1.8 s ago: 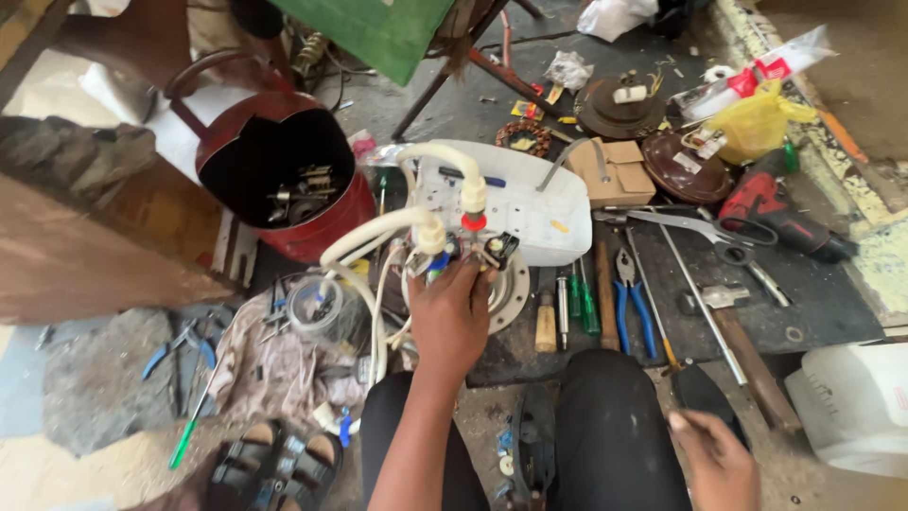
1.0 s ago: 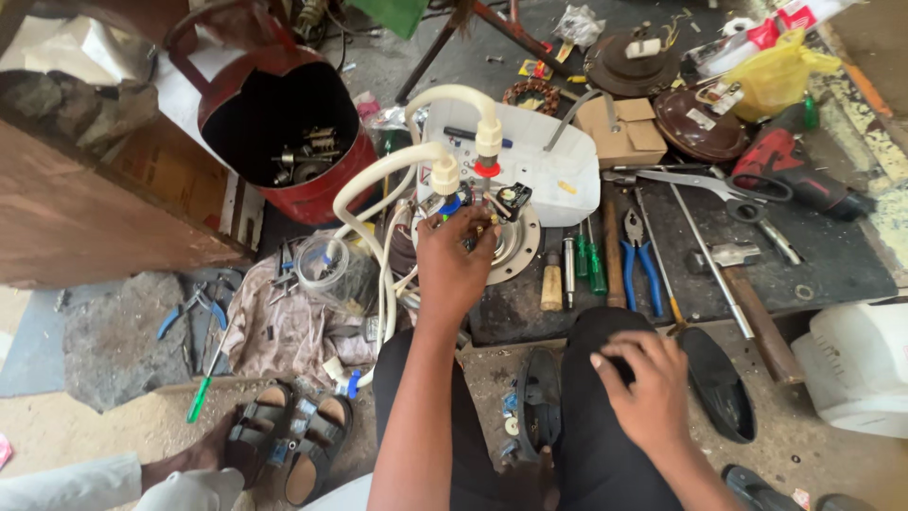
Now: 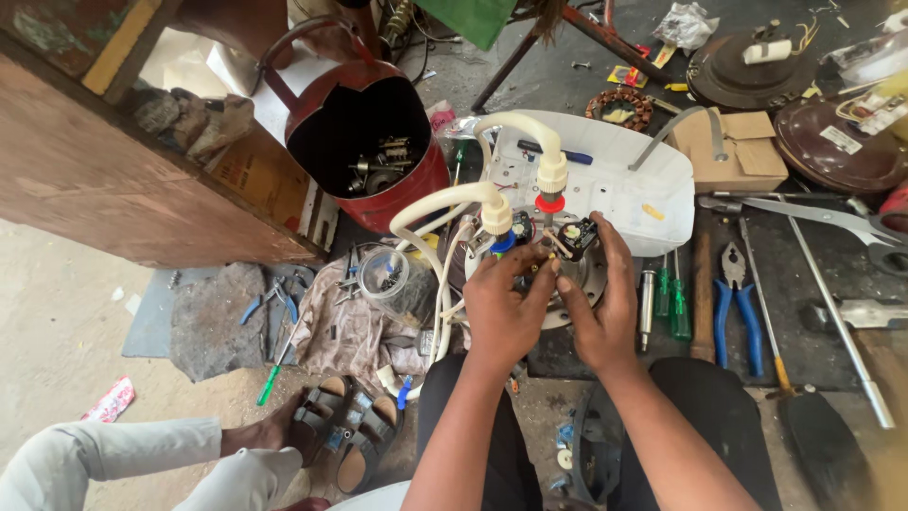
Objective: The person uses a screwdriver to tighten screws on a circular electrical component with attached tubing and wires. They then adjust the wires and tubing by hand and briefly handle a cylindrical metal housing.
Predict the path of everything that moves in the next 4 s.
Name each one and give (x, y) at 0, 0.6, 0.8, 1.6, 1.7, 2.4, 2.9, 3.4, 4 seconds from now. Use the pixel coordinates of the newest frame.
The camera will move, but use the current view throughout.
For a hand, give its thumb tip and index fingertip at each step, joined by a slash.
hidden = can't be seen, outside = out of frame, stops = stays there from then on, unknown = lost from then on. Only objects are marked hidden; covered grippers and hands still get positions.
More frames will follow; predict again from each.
left hand: (553, 265)/(541, 251) (560, 265)/(549, 252) (566, 274)/(556, 257) (560, 282)/(549, 269) (559, 285)/(549, 270) (559, 282)/(545, 271) (552, 286)/(543, 273) (555, 283)/(553, 275) (523, 282)/(528, 262)
right hand: (564, 278)/(603, 222) (570, 280)/(603, 230) (577, 288)/(603, 243) (577, 292)/(599, 251) (576, 291)/(598, 251) (579, 294)/(594, 252) (573, 294)/(589, 252) (581, 293)/(599, 252) (587, 294)/(598, 257)

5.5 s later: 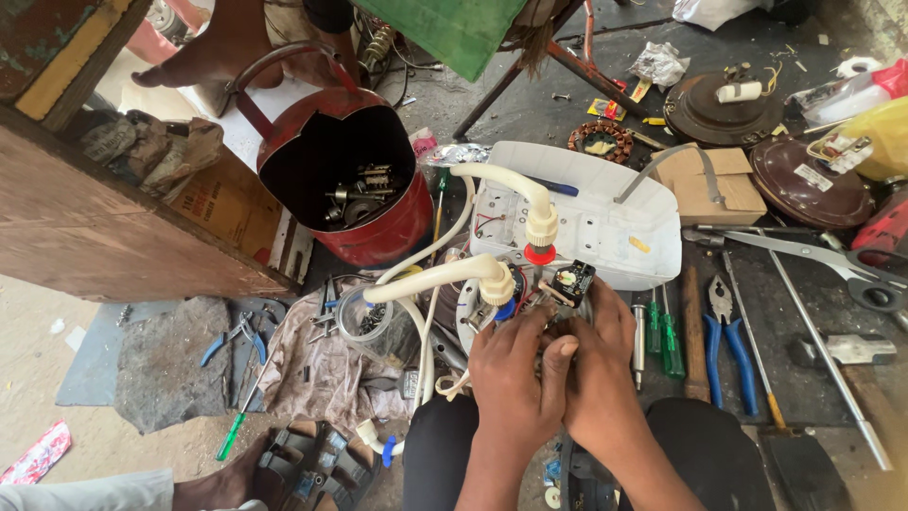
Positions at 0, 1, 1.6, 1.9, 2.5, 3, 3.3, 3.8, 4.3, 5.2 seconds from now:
round metal heater flange with tubes and wires: (528, 315) (537, 330) (543, 337) (552, 336) (539, 329) (538, 326) (541, 327) (535, 328) (540, 330) (543, 324)
left hand: (569, 337)/(548, 310) (559, 327)/(544, 296) (580, 340)/(563, 298) (579, 338)/(578, 297) (557, 344)/(571, 293) (553, 342)/(566, 280) (557, 340)/(569, 276) (553, 338)/(564, 286) (558, 343)/(568, 291) (563, 336)/(576, 296)
right hand: (547, 344)/(558, 314) (648, 319)/(644, 305) (602, 336)/(607, 322) (598, 327)/(601, 313) (593, 301)/(594, 291) (594, 307)/(589, 297) (597, 305)/(599, 296) (592, 315)/(594, 297) (607, 319)/(593, 306) (596, 327)/(588, 312)

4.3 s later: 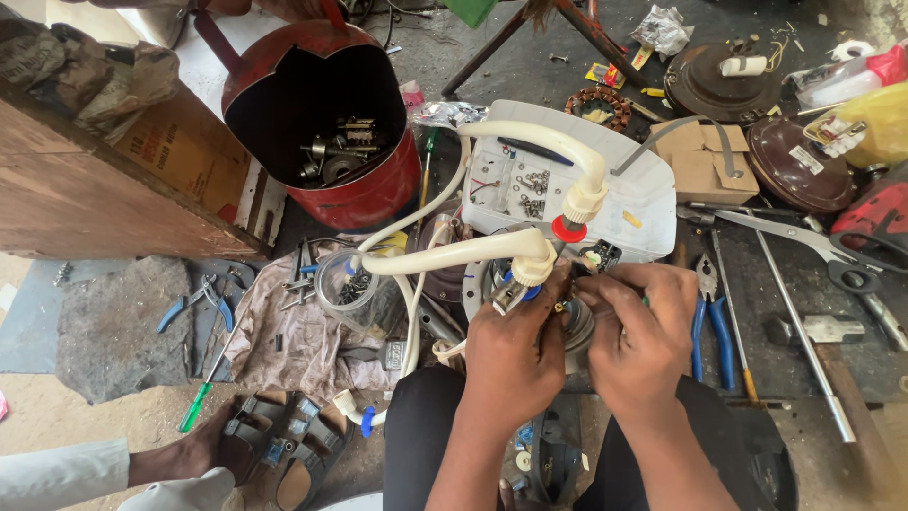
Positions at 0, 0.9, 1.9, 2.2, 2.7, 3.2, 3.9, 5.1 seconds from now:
long green-handled screwdriver: (641, 286) (641, 286) (641, 286) (641, 286) (637, 288) (631, 288) (773, 282) (789, 178)
left hand: (551, 318)/(566, 265) (556, 310)/(573, 270) (540, 307)/(553, 273) (538, 302)/(549, 269) (539, 302)/(548, 268) (537, 297)/(544, 264) (559, 290)/(547, 264) (551, 289)/(546, 266)
right hand: (600, 294)/(589, 280) (590, 302)/(584, 287) (660, 318)/(675, 295) (625, 329)/(644, 309) (619, 317)/(641, 309) (602, 317)/(629, 314) (801, 262)/(850, 243) outside

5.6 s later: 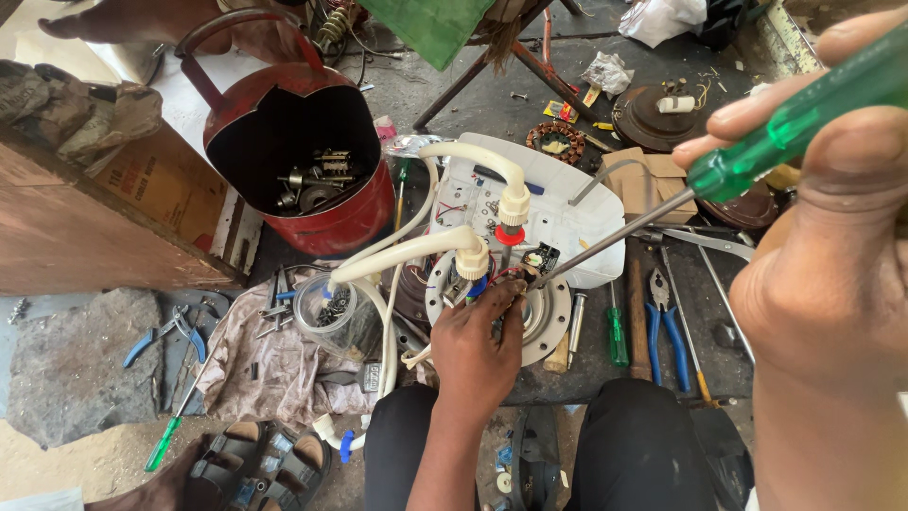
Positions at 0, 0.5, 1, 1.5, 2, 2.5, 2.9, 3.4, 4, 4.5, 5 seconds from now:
long green-handled screwdriver: (692, 192) (698, 195) (634, 182) (624, 152) (609, 148) (583, 148) (574, 150) (583, 175) (630, 150) (597, 139) (601, 133)
right hand: (846, 164)/(814, 123) (827, 176)/(792, 125) (639, 118)/(680, 76) (645, 119)/(676, 60) (585, 108)/(595, 39) (558, 131)/(584, 60) (545, 130)/(561, 37) (595, 147)/(600, 31) (636, 105)/(635, 76) (605, 141)/(590, 99) (544, 76)/(536, 68)

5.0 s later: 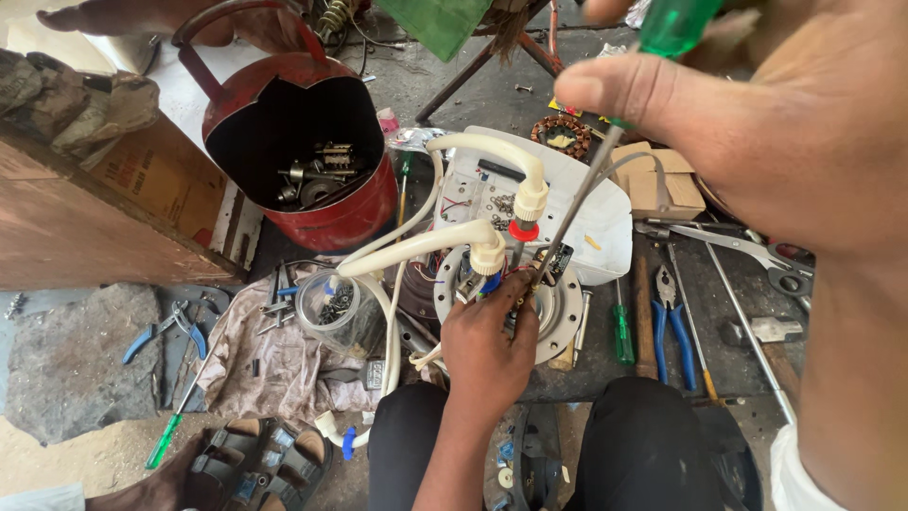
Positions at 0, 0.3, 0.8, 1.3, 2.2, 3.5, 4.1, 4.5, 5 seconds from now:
long green-handled screwdriver: (619, 128) (603, 84) (616, 127) (590, 124) (602, 117) (609, 179) (636, 150) (652, 144) (696, 162)
right hand: (563, 68)/(552, 60) (608, 71)/(612, 46) (577, 79)/(595, 44) (618, 124)/(584, 80) (614, 91)/(617, 60) (779, 4)/(681, 105) outside/(768, 94) (731, 17)/(721, 101) (779, 65)/(752, 110)

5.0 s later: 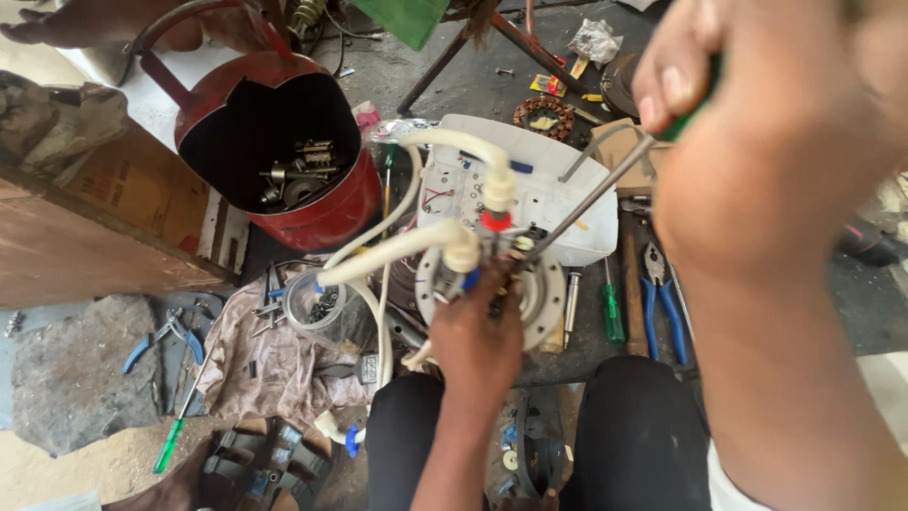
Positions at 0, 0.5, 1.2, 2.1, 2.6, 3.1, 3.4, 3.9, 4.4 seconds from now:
round metal heater flange with tubes and wires: (492, 292) (477, 290) (475, 322) (486, 294) (495, 283) (493, 284) (496, 277) (490, 278) (486, 281)
long green-handled screwdriver: (653, 139) (814, 325) (688, 305) stops
left hand: (513, 286)/(506, 262) (495, 288)/(486, 265) (481, 332)/(479, 307) (459, 307)/(448, 294) (434, 365)/(421, 346) (428, 414)/(435, 392) (440, 373)/(430, 368) (458, 343)/(453, 332) (456, 284)/(425, 259)
right hand: (743, 32)/(719, 80) (897, 367)/(888, 351) (730, 325)/(716, 318) (532, 287)/(542, 243) (548, 276)/(550, 235) (537, 273)/(539, 234) (541, 271)/(542, 233) (536, 272)/(536, 235) (531, 273)/(530, 236)

